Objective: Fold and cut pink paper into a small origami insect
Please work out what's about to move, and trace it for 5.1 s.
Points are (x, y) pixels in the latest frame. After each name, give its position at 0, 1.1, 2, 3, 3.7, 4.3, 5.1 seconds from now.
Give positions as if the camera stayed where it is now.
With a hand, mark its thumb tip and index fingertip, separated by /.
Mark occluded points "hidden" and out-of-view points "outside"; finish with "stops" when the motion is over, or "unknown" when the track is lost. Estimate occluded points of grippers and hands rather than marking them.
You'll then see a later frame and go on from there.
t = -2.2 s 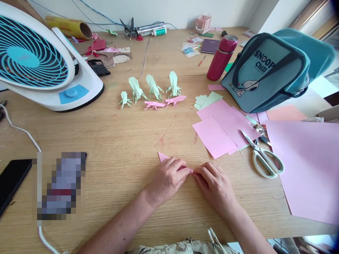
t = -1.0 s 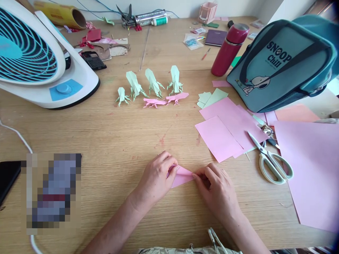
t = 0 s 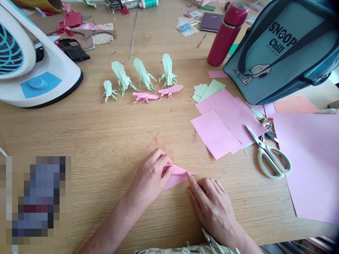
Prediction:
folded pink paper triangle: (176, 175) (176, 175) (176, 175) (175, 174) (169, 168) (167, 167) (166, 166)
left hand: (169, 165)/(170, 170) (170, 165)/(170, 170) (169, 164)/(169, 170) (169, 163)/(170, 168) (172, 186)/(190, 172) (186, 198)/(189, 173) (187, 201)/(189, 174)
right hand: (193, 191)/(187, 174) (194, 189)/(191, 173) (196, 187)/(193, 171) (198, 190)/(193, 173) stops

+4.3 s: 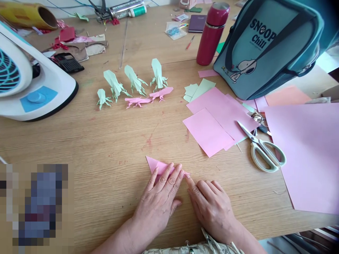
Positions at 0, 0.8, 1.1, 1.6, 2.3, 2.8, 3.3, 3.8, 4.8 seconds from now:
left hand: (182, 198)/(184, 173) (183, 200)/(184, 174) (184, 201)/(185, 174) (184, 202)/(184, 173) (186, 205)/(183, 173) (184, 204)/(183, 173) (178, 203)/(181, 174) stops

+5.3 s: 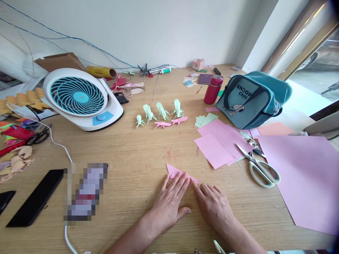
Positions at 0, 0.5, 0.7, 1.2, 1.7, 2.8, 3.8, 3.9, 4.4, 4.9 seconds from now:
folded pink paper triangle: (176, 174) (182, 179) (182, 179) (181, 179) (181, 179) (175, 173) (179, 178) (181, 179) (181, 177) (180, 176)
left hand: (189, 207)/(190, 180) (183, 207)/(182, 179) (182, 206)/(180, 178) (180, 203)/(179, 178) (181, 204)/(180, 178) (192, 203)/(194, 179) (179, 186)/(176, 172) (179, 180)/(177, 168) (182, 179)/(179, 170) (178, 181)/(179, 172)
right hand: (199, 195)/(191, 182) (200, 195)/(191, 181) (199, 194)/(191, 182) (201, 193)/(196, 182) (201, 192)/(195, 182) (200, 193)/(194, 183) (202, 184)/(198, 179) (198, 180)/(196, 177) (193, 177)/(191, 179) (191, 180)/(188, 181)

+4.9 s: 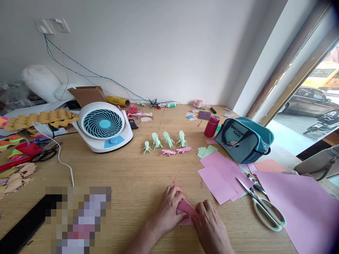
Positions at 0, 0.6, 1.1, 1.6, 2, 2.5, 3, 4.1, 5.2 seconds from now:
folded pink paper triangle: (186, 210) (186, 199) (181, 198) (183, 201) (183, 204) (179, 195) (182, 199) (172, 191) (182, 206)
left hand: (185, 217)/(186, 204) (186, 201)/(180, 181) (182, 195)/(177, 200) (181, 193)/(173, 203) (179, 191)/(172, 203) (177, 189)/(171, 199) (183, 196)/(176, 203) (167, 182)/(164, 193) (179, 192)/(172, 199)
right hand: (198, 216)/(195, 216) (193, 213)/(197, 216) (180, 197)/(190, 206) (183, 197)/(188, 206) (184, 195)/(190, 205) (181, 205)/(188, 211) (180, 202)/(186, 209) (181, 209)/(188, 215) (181, 211)/(188, 215)

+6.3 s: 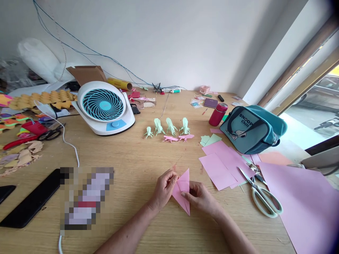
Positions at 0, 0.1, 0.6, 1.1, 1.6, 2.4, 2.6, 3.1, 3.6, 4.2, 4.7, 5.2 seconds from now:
folded pink paper triangle: (182, 190) (182, 191) (180, 197) (181, 192) (178, 189) (183, 177) (183, 175) (183, 183) (185, 184) (184, 185) (184, 186) (183, 188)
left hand: (179, 174)/(177, 184) (182, 178)/(179, 185) (184, 185)/(177, 189) (183, 179)/(178, 186) (175, 175)/(176, 179) (172, 170)/(181, 171) (180, 176)/(180, 178) (182, 180)/(178, 190) (182, 180)/(183, 188) (181, 182)/(181, 189) (182, 181)/(184, 187) (183, 180)/(186, 184)
right hand: (180, 193)/(187, 198) (180, 193)/(187, 199) (181, 199)/(185, 204) (179, 193)/(187, 199) (184, 186)/(177, 180) (188, 180)/(190, 181) (186, 181)/(187, 180) (187, 180)/(189, 184) (189, 179)/(192, 184) (187, 182)/(190, 185) (188, 182)/(190, 185) (188, 184)/(186, 185)

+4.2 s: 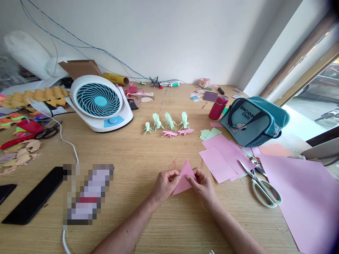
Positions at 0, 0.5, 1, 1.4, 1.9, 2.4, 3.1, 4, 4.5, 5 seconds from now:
left hand: (181, 176)/(181, 184) (182, 176)/(184, 182) (183, 175)/(186, 178) (182, 173)/(186, 175) (184, 174)/(187, 174) (183, 173)/(185, 174) (178, 168)/(178, 167) (184, 174)/(187, 175) (184, 174)/(186, 181) (183, 173)/(186, 179)
right hand: (187, 176)/(190, 179) (187, 176)/(190, 179) (188, 178)/(186, 179) (190, 182)/(182, 182) (189, 182)/(181, 186) (189, 182)/(179, 183) (183, 180)/(184, 175) (188, 179)/(186, 181) (187, 180)/(182, 182) (188, 181)/(180, 182)

